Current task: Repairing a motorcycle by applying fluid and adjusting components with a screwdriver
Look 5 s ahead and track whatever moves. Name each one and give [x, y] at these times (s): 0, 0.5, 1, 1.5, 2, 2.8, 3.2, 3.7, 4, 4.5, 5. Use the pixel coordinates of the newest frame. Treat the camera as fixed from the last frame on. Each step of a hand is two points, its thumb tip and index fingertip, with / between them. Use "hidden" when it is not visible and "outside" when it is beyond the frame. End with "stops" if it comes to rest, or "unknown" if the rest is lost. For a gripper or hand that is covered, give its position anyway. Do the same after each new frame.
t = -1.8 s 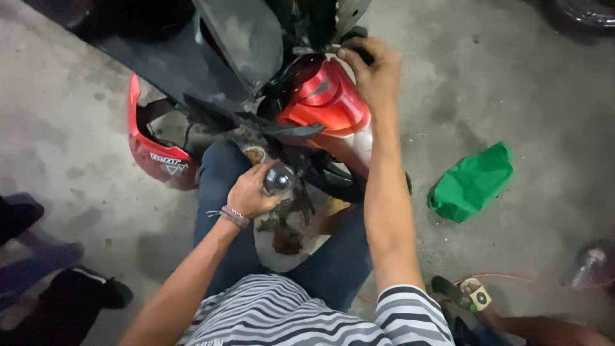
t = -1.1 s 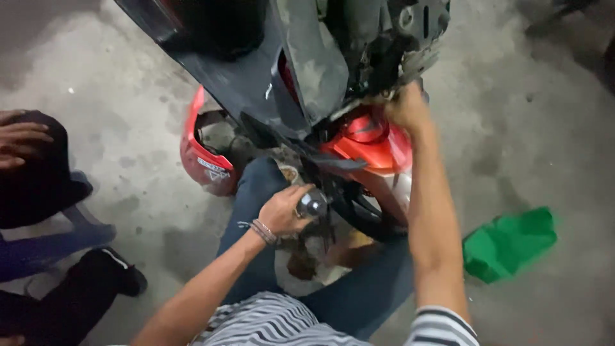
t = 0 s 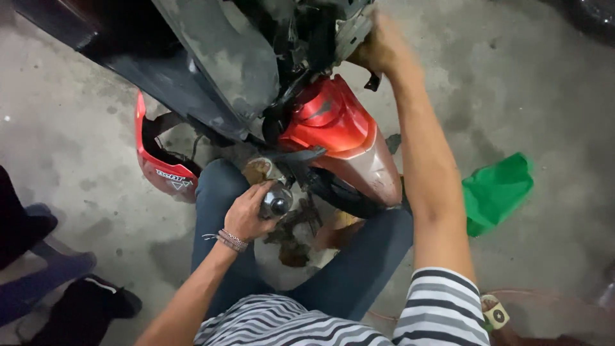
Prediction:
small clear plastic bottle: [277, 202] [274, 199] [272, 196] [273, 199] [273, 194] [272, 197] [274, 196] [274, 195] [273, 191] [259, 202] [251, 197]
thin screwdriver-like tool: [335, 74] [349, 65] [334, 72] [342, 73] [336, 70] [336, 68] [341, 82] [338, 91] [343, 81] [308, 210] [274, 193]
left hand: [276, 213]/[274, 180] [272, 211]/[272, 177] [276, 209]/[271, 179] [275, 209]/[270, 181] [275, 210]/[270, 179] [275, 208]/[269, 181] [276, 210]/[270, 179] [277, 208]/[271, 179] [275, 204]/[268, 177] [270, 214]/[260, 183] [264, 217]/[260, 192]
right hand: [346, 51]/[346, 33] [357, 66]/[356, 54] [336, 70]/[343, 63] [346, 69]/[352, 69] [338, 78]/[341, 74] [346, 54]/[348, 52] [343, 93]/[338, 83] [347, 100]/[346, 91] [354, 78]/[357, 78] [313, 222]/[314, 212] [273, 198]/[283, 191]

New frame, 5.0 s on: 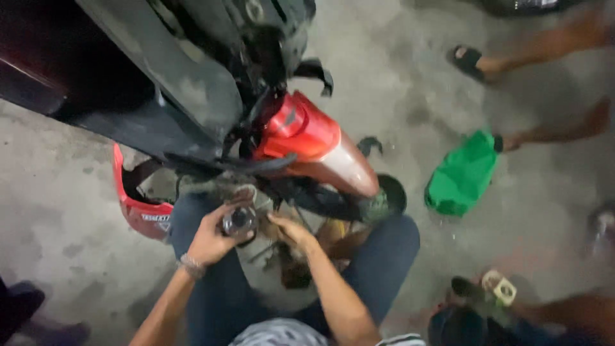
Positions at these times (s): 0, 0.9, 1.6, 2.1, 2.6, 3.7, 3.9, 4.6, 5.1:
small clear plastic bottle: [238, 221] [240, 247] [234, 229] [224, 215] [230, 212] [236, 220] stops
dirty brown rag: [293, 270] hidden [313, 264] [322, 227] [308, 180] [282, 93] [281, 102] [288, 100] [284, 97]
left hand: [254, 238]/[246, 215] [240, 243]/[254, 228] [247, 239]/[239, 212] [246, 230]/[234, 210] [248, 227]/[237, 207] [255, 235]/[242, 209] [256, 235]/[242, 210] [254, 239]/[243, 211] [255, 243]/[242, 216]
right hand: [263, 223]/[272, 216] [286, 196]/[287, 193] [321, 232]/[317, 233] [313, 223]/[343, 198] [337, 138]/[341, 145] [279, 111]/[283, 112] [277, 120]/[276, 116] [295, 81]/[297, 85] [290, 110]/[291, 111]

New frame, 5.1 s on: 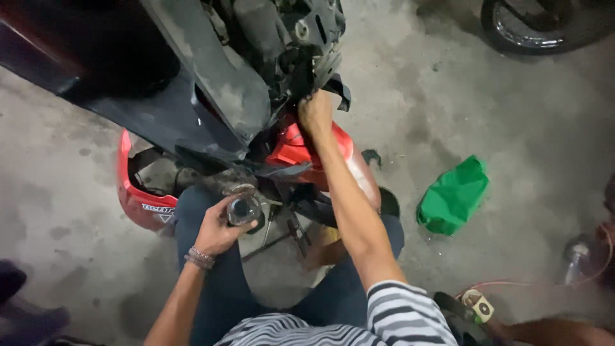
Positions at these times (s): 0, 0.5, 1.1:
dirty brown rag: [300, 94] [289, 103] [294, 111]
right hand: [302, 107]/[303, 108] [289, 108]/[298, 97] [289, 114]/[294, 102]

